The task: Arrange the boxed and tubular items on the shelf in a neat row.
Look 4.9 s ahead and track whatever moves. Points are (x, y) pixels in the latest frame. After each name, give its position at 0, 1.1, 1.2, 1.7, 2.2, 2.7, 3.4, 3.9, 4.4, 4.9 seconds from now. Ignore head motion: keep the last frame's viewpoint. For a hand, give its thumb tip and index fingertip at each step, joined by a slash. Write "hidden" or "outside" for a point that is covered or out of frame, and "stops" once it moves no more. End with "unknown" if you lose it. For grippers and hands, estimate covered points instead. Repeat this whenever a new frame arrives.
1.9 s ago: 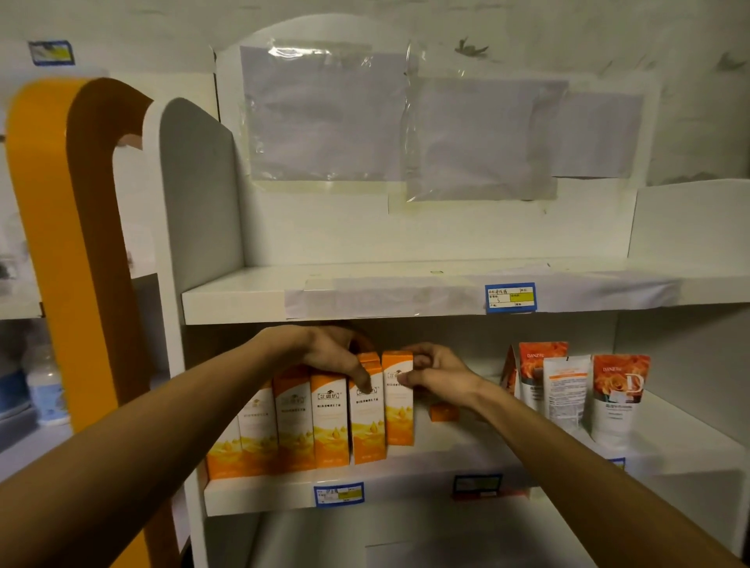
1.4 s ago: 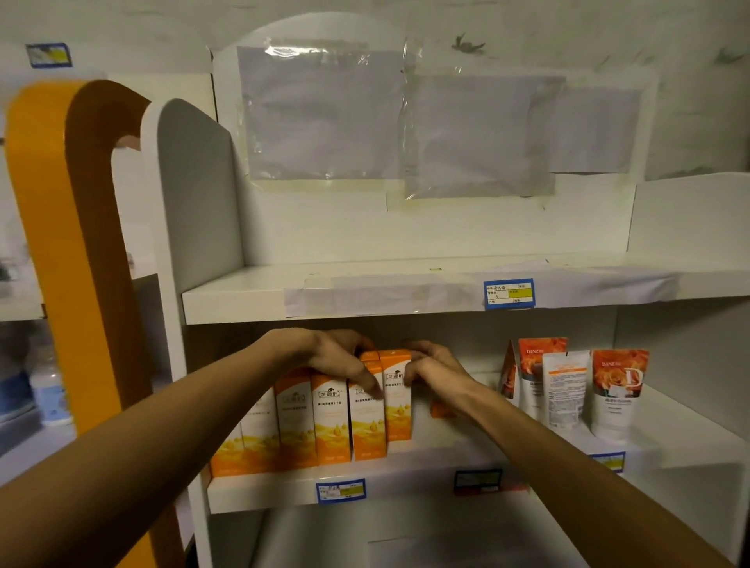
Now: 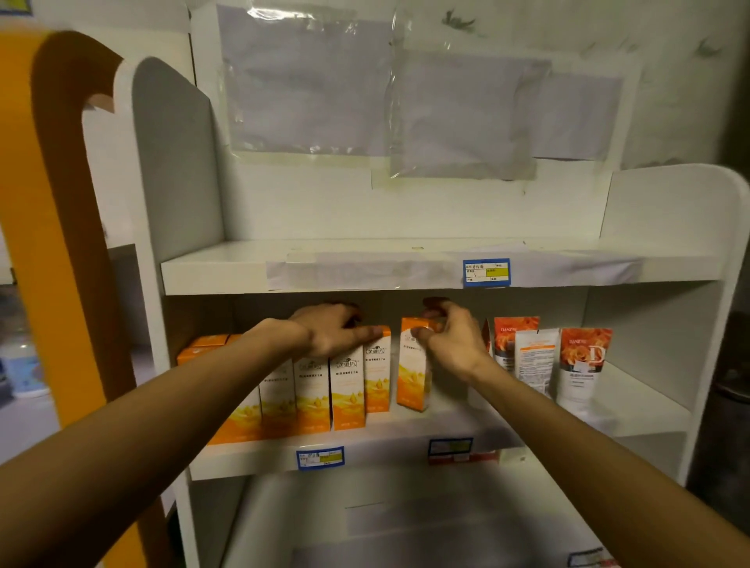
orange and white box: (414, 364) (388, 381) (383, 379) (377, 377) (377, 381) (371, 395) (371, 393) (367, 393) (368, 398) (372, 402)
left hand: (387, 327)/(363, 331) (365, 347)/(352, 330) (365, 348)/(352, 330) (351, 355)/(352, 328) (361, 370)/(351, 333) (294, 378)/(285, 329) (272, 391)/(281, 341) (283, 397)/(296, 339) stops
right hand: (417, 330)/(426, 302) (392, 369)/(394, 342) (385, 370)/(388, 341) (366, 380)/(369, 354) (365, 395)/(378, 356) (319, 381)/(335, 317) (317, 392)/(335, 342) (298, 372)/(317, 325) (300, 370)/(316, 331) (301, 374)/(327, 329)

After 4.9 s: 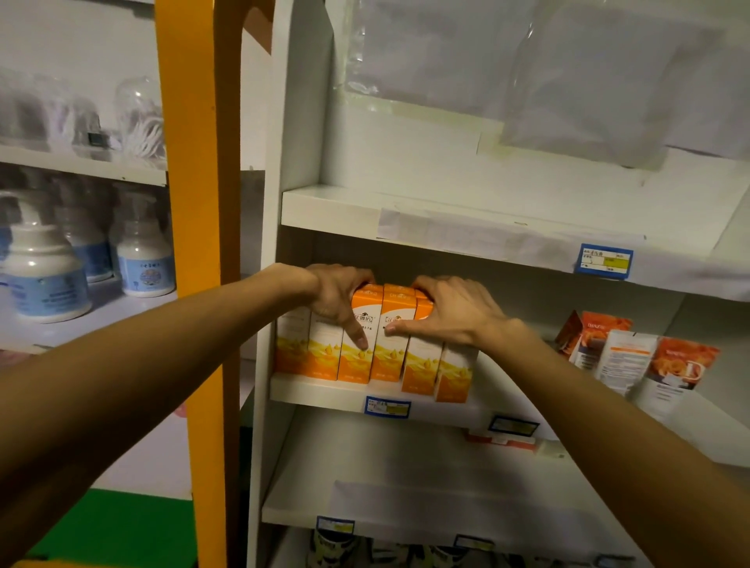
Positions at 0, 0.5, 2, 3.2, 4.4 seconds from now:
left hand: (364, 340)/(376, 294) (389, 344)/(396, 289) (434, 342)/(428, 295) (431, 340)/(437, 291) (424, 341)/(428, 312)
right hand: (388, 325)/(411, 288) (392, 322)/(416, 274) (428, 264)/(435, 296) (454, 334)/(457, 290) (453, 346)/(457, 298)

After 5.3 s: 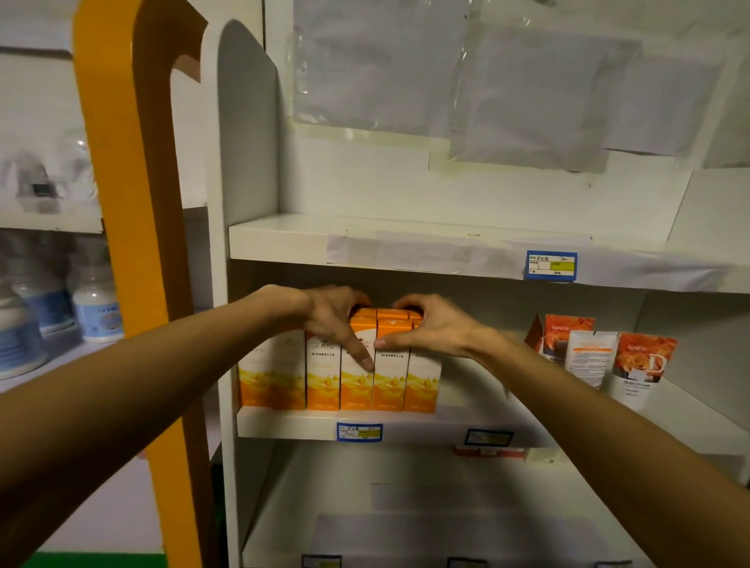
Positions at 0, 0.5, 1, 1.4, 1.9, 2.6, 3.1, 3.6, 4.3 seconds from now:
left hand: (369, 363)/(374, 322) (367, 360)/(371, 324) (371, 362)/(371, 324) (339, 360)/(340, 306) (334, 361)/(329, 324) (332, 364)/(326, 316) (313, 368)/(325, 319) (315, 365)/(326, 321) (301, 374)/(321, 318)
right hand: (378, 344)/(391, 306) (374, 346)/(391, 311) (373, 348)/(388, 311) (346, 339)/(364, 309) (341, 342)/(363, 319) (340, 346)/(363, 318) (334, 358)/(350, 318) (335, 356)/(344, 309) (324, 342)/(335, 297)

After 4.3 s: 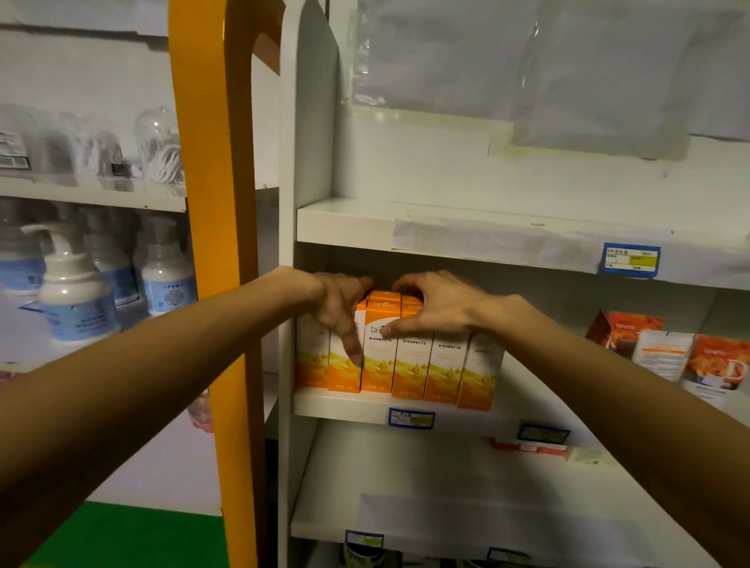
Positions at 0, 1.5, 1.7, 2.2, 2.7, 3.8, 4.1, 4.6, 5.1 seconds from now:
white tube with orange rose print: (598, 330) (598, 330) (598, 330) (598, 330) (598, 330) (598, 330) (598, 330) (598, 330) (614, 360)
left hand: (359, 359)/(375, 304) (321, 352)/(349, 316) (323, 351)/(349, 316) (333, 342)/(356, 301) (428, 361)/(430, 312) (473, 357)/(454, 293) (559, 337)/(535, 278) (627, 373)/(582, 305) (601, 382)/(602, 340)
right hand: (384, 328)/(390, 284) (369, 341)/(380, 294) (355, 337)/(365, 297) (372, 331)/(386, 271) (478, 348)/(492, 279) (488, 362)/(505, 312) (595, 323)/(595, 284) (681, 371)/(700, 317) (647, 374)/(673, 321)

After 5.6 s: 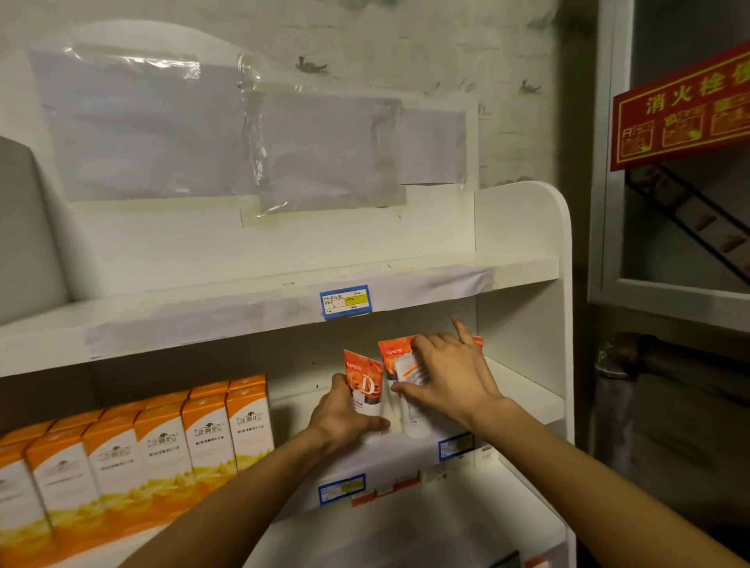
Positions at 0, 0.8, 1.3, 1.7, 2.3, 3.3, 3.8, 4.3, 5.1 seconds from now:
white tube with orange rose print: (366, 391) (350, 403) (339, 405) stops
white tube with orange rose print: (412, 392) (408, 389) (390, 400) stops
white tube with orange rose print: (393, 362) (393, 362) (393, 362) (393, 362) (393, 362) (407, 362) (411, 364) (418, 374) (419, 381)
white tube with orange rose print: (477, 345) (477, 345) (477, 345) (477, 345) (477, 345) (477, 345) (477, 345) (477, 345) (462, 375)
left hand: (388, 424)/(360, 385) (380, 423)/(347, 397) (373, 428)/(340, 405) (372, 430)/(353, 419) (371, 424)/(350, 416) (375, 432)/(352, 419) stops
right hand: (390, 383)/(410, 345) (401, 379)/(406, 352) (396, 391)/(388, 375) (387, 396)/(389, 383) (397, 404)/(389, 390) (396, 402)/(411, 385) (400, 400)/(411, 388) (411, 410)/(424, 388) (441, 399)/(473, 383)

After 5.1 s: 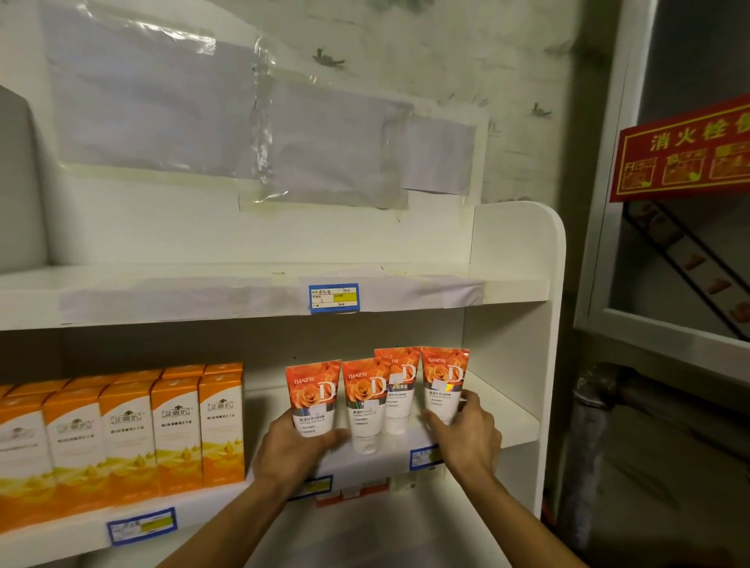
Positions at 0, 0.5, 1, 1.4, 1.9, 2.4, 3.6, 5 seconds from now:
white tube with orange rose print: (398, 386) (398, 386) (398, 386) (395, 391) (410, 395) (417, 396) (413, 399) (407, 401)
right hand: (419, 408)/(453, 396) (437, 413)/(458, 398) (415, 369)/(434, 335) (400, 355)/(396, 350) (415, 354)/(411, 359) (421, 357)/(413, 360) (397, 353)/(391, 362) (383, 357)/(376, 360)

